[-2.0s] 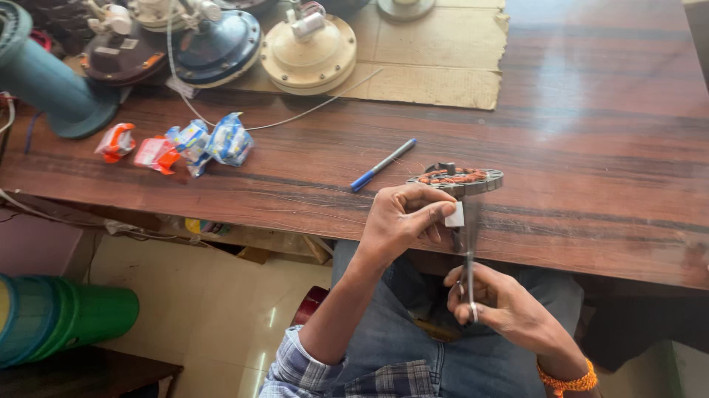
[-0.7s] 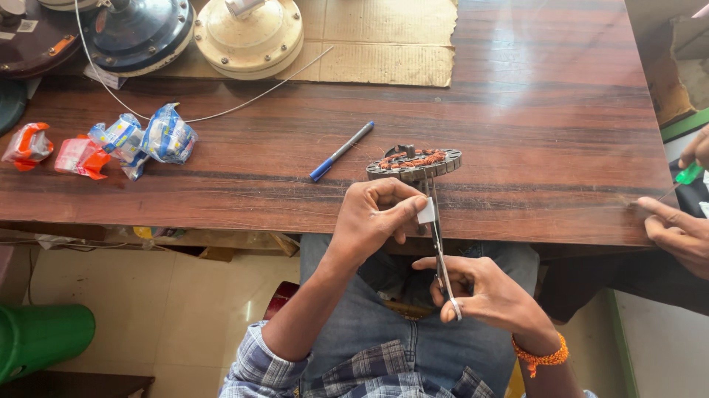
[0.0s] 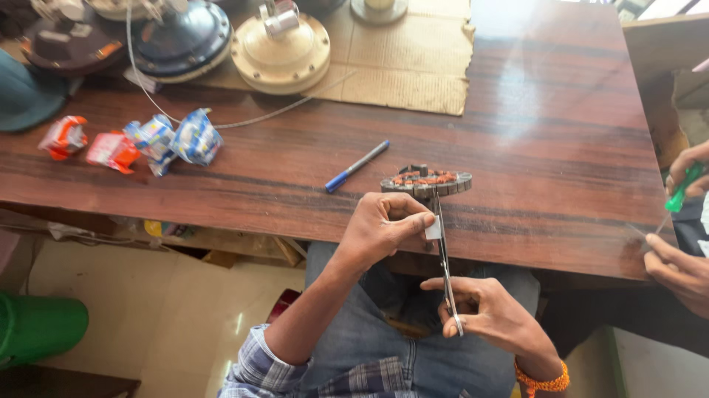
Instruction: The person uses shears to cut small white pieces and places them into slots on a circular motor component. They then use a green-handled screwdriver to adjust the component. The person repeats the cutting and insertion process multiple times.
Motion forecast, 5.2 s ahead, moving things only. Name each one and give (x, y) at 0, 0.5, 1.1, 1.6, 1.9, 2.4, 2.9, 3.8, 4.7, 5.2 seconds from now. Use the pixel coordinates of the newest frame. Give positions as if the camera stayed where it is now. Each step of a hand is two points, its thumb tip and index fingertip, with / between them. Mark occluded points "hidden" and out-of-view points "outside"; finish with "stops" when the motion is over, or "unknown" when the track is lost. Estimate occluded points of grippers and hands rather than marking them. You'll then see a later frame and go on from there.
metal scissors: (444, 263) (444, 265) (469, 273) (543, 233) (514, 224) (531, 234) (519, 236) (539, 242) (492, 234) (487, 234)
small white insulation paper piece: (433, 228) (433, 229) (430, 210) (471, 263) (471, 256) (472, 246) (460, 235) (431, 208) (420, 215) (414, 198)
left hand: (430, 217)/(432, 220) (430, 219)/(430, 220) (425, 200)/(430, 203) (469, 268)/(473, 246) (462, 265)/(468, 244) (470, 257)/(475, 231) (463, 256)/(473, 256) (429, 210)/(437, 196) (415, 208)/(421, 201) (415, 197)/(414, 189)
right hand: (438, 332)/(425, 289) (436, 331)/(424, 292) (454, 303)/(450, 291) (488, 255)/(491, 235) (470, 249)/(473, 233) (476, 250)/(485, 237) (462, 248)/(474, 234) (477, 248)/(484, 241) (475, 238)/(455, 244) (451, 262)/(453, 246)

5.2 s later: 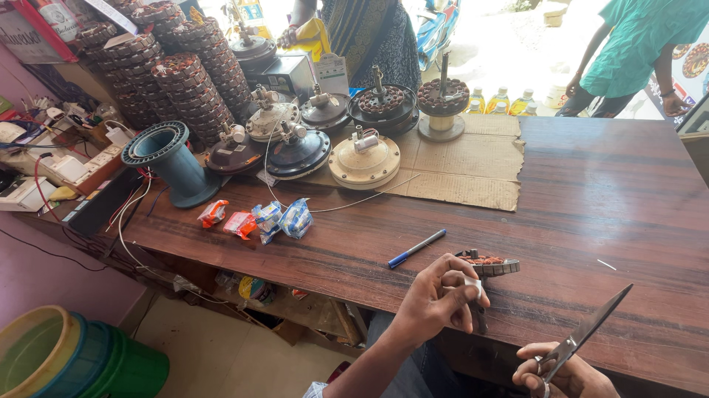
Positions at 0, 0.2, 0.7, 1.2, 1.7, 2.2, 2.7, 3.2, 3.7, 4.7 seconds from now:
metal scissors: (569, 345) (568, 346) (569, 347) (565, 351) (552, 361) (537, 351) (508, 347) (515, 355) (500, 360) hidden
small white insulation paper piece: (474, 287) (480, 288) (480, 291) (491, 309) (489, 337) (479, 310) (473, 305) (479, 307) (477, 307) hidden
left hand: (475, 286)/(474, 279) (482, 297)/(486, 274) (482, 301)/(497, 269) (491, 311)/(500, 294) (485, 329)/(491, 328) (473, 300)/(478, 294) (466, 294)/(470, 292) (472, 297)/(477, 294) (472, 297)/(477, 293) outside
right hand: (527, 374)/(529, 355) (527, 373)/(529, 355) (528, 376)/(530, 356) (525, 378)/(528, 361) (520, 397)/(518, 365) (506, 387)/(503, 358) (484, 391)/(483, 350) (516, 364)/(494, 365) (506, 364)/(482, 370) unknown

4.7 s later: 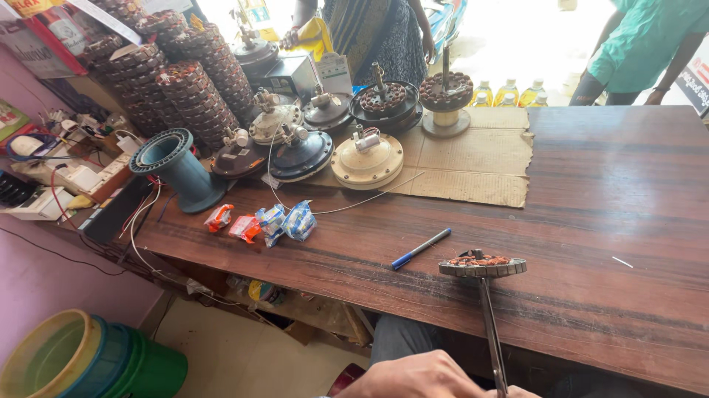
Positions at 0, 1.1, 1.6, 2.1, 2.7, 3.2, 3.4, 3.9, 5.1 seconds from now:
metal scissors: hidden hidden (528, 367) (520, 376) (513, 385) (511, 384) (512, 383) (522, 382) (522, 362)
small white insulation paper piece: hidden (472, 316) (315, 313) (475, 314) (491, 315) (492, 318) (495, 317) (501, 317) (497, 304)
left hand: outside (462, 312)/(467, 304) (310, 316)/(302, 300) (465, 301)/(469, 299) (484, 304)/(486, 301) (486, 307)/(487, 303) (488, 304)/(490, 303) (496, 304)/(498, 303) (491, 292)/(495, 294)

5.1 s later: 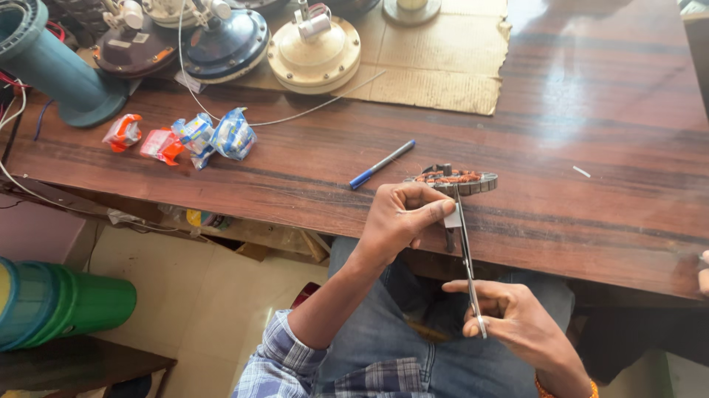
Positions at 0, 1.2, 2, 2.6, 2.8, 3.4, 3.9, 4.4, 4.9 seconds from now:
metal scissors: (468, 263) (568, 237) (493, 248) (461, 267) (450, 271) (459, 270) (461, 265) (478, 264) outside
small white insulation paper piece: (453, 216) (500, 253) (451, 208) (445, 203) (447, 201) (450, 204) (445, 198) (469, 210) (448, 183)
left hand: (448, 205)/(451, 206) (497, 255)/(503, 243) (439, 208)/(444, 199) (430, 199)/(436, 199) (435, 199)/(439, 197) (439, 201)/(442, 198) (436, 194)/(439, 194) (457, 207)/(461, 209) (440, 181)/(443, 181)
right hand: (462, 332)/(448, 291) (511, 257)/(515, 242) (463, 285)/(464, 259) (445, 328)/(432, 289) (436, 339)/(423, 294) (453, 341)/(437, 297) (459, 326)/(452, 311) (475, 326)/(473, 310) outside

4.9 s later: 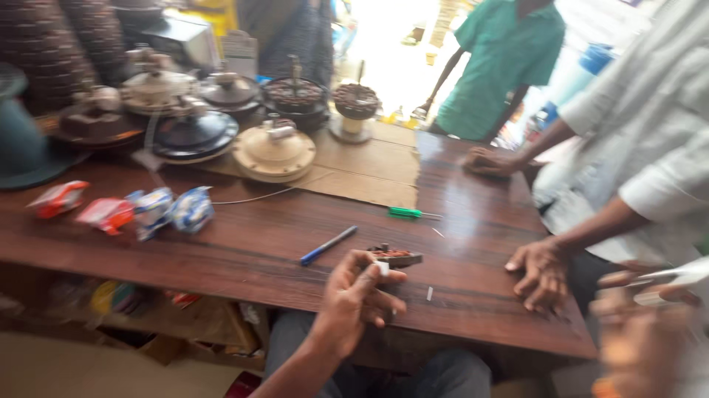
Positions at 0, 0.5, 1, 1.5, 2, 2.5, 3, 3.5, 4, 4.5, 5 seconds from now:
metal scissors: (656, 279) (434, 309) (473, 334) (455, 332) (485, 328) (483, 342) (462, 328) (475, 339) (462, 303) (468, 306) (468, 306)
small white insulation paper piece: (381, 268) (393, 273) (399, 300) (419, 328) (367, 261) (362, 262) (348, 263) (353, 282) (383, 294) (420, 333) (413, 316)
left hand: (375, 265)/(377, 266) (388, 272)/(389, 251) (392, 300)/(401, 296) (411, 324)/(418, 320) (362, 256)/(360, 257) (352, 260)/(354, 256) (343, 266)/(354, 258) (342, 278)/(348, 273) (374, 292)/(378, 285) (407, 325)/(410, 321) (404, 317)/(408, 311)
right hand: (595, 302)/(589, 288) (494, 293)/(503, 318) (481, 281)/(498, 310) (483, 288)/(500, 313) (481, 284)/(490, 313) (465, 300)/(436, 293) (420, 342)/(423, 312) (454, 367)/(473, 333) (468, 298)/(466, 293) (436, 347)/(431, 326) (422, 322)/(421, 313)

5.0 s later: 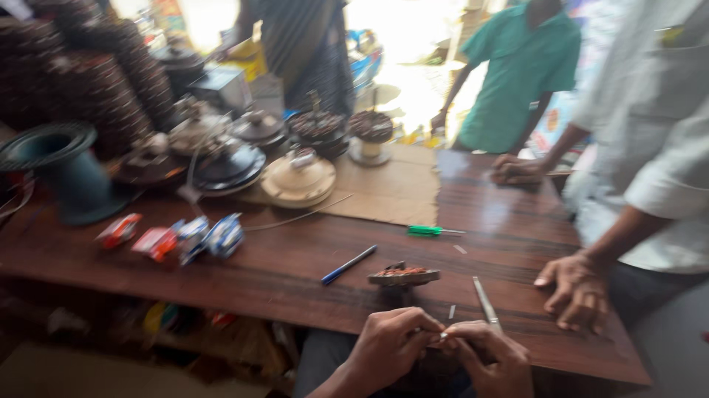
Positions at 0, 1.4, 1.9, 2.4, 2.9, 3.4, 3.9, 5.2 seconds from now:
small white insulation paper piece: (442, 336) hidden (426, 359) hidden hidden hidden hidden hidden
left hand: (431, 336)/(435, 331) (417, 345)/(420, 335) (419, 362)/(418, 354) (428, 352)/(427, 347) (448, 361)/(446, 351) (447, 370)/(449, 357) (439, 367)/(439, 360) (423, 354)/(411, 347)
right hand: (453, 343)/(452, 334) (431, 349)/(428, 341) (433, 359)/(435, 352) (441, 349)/(447, 340) (460, 373)/(457, 357) (455, 387)/(449, 370) (445, 375)/(450, 368) (425, 358)/(423, 346)

